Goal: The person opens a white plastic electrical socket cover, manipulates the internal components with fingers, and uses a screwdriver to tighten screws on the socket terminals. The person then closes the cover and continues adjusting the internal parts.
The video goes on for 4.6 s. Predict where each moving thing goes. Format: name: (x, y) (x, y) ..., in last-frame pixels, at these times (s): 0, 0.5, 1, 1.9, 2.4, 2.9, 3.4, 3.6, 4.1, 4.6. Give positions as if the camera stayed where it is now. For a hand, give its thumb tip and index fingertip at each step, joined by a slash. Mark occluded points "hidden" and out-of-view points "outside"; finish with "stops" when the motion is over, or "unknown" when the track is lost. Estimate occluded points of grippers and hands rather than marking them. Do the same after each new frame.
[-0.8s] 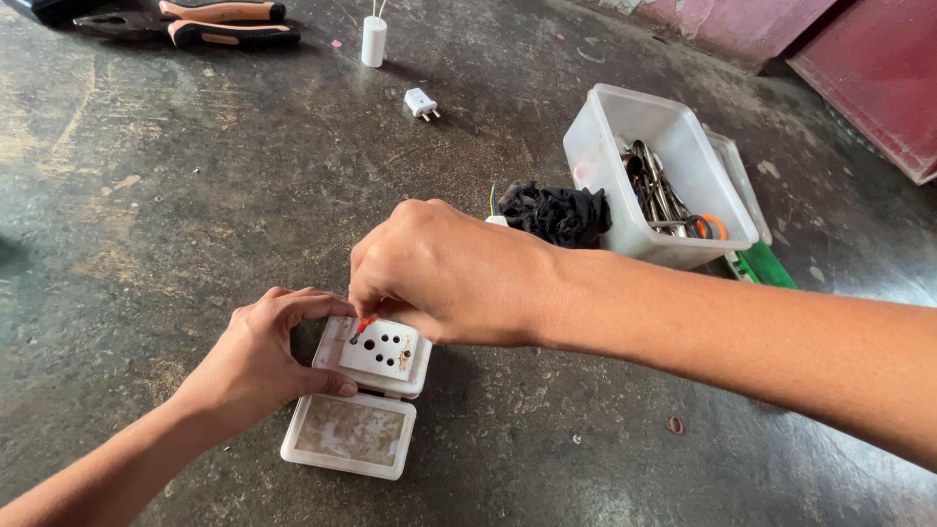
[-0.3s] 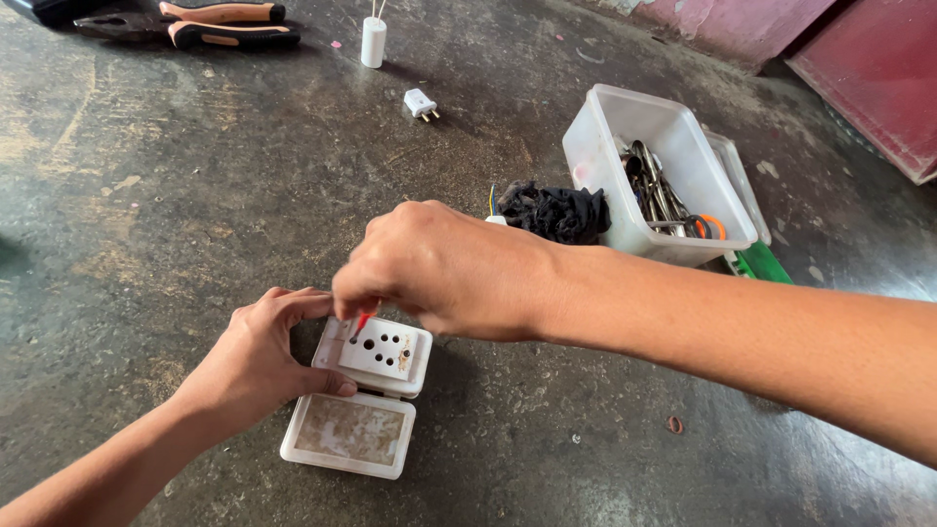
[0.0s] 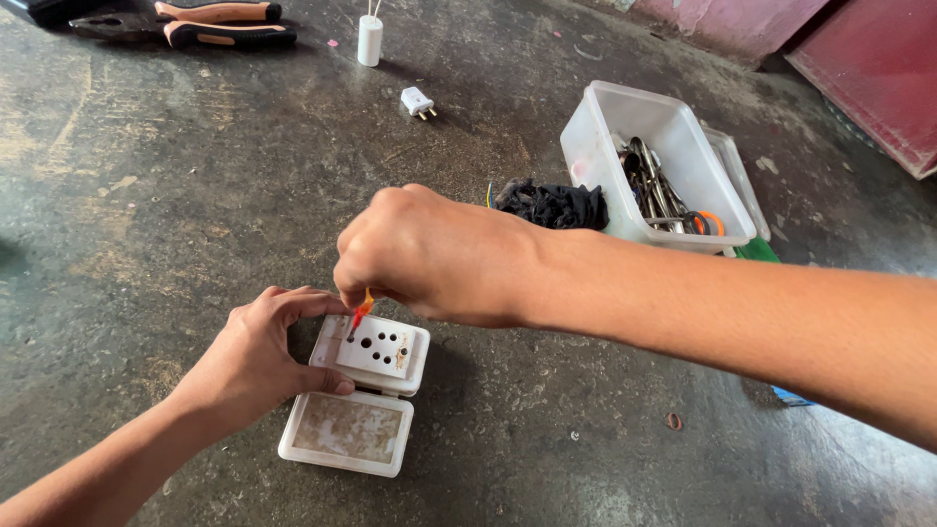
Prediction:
white plastic socket box with hinged lid: (359, 386) (356, 387) (362, 376) (396, 334) (396, 314) (389, 319) (381, 317) (375, 315) (330, 223) (327, 282)
red and orange tester screwdriver: (365, 303) (346, 317) (425, 281) (462, 223) (455, 230) (455, 222) (448, 222) (440, 232) (468, 230) (464, 199)
left hand: (352, 392)/(350, 306) (351, 388)/(338, 309) (348, 383)/(349, 306) (376, 352)/(351, 262) (372, 330)/(342, 256) (368, 337)/(341, 256) (366, 329)/(331, 253) (369, 329)/(335, 254) (319, 271)/(318, 179) (333, 368)/(387, 319)
right hand: (380, 292)/(357, 303) (331, 281)/(333, 288) (456, 279)/(430, 258) (441, 251)/(427, 272) (474, 238)/(452, 221) (465, 253)/(441, 210) (464, 256)/(436, 208) (478, 267)/(417, 217) (473, 211)/(486, 243) (467, 191)/(467, 208)

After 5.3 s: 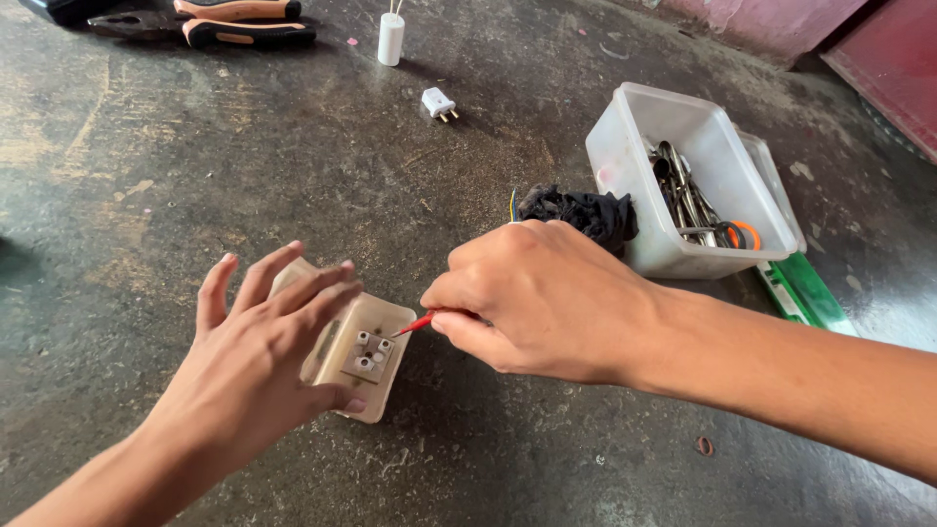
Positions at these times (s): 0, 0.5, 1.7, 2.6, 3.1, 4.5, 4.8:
white plastic socket box with hinged lid: (346, 337) (343, 342) (338, 337) (323, 340) (320, 336) (325, 310) (311, 305)
red and orange tester screwdriver: (436, 315) (416, 331) hidden (396, 330) hidden (482, 286) (487, 271)
left hand: (364, 407)/(360, 274) (353, 408)/(367, 286) (338, 406)/(360, 292) (318, 383)/(366, 301) (320, 362)/(368, 309) (370, 385)/(374, 326) (367, 371)/(379, 336)
right hand: (445, 323)/(444, 314) (427, 342)/(428, 330) (406, 341)/(438, 332) (404, 323)/(426, 332) (421, 338)/(442, 327) (495, 273)/(485, 295) (510, 257)/(503, 289)

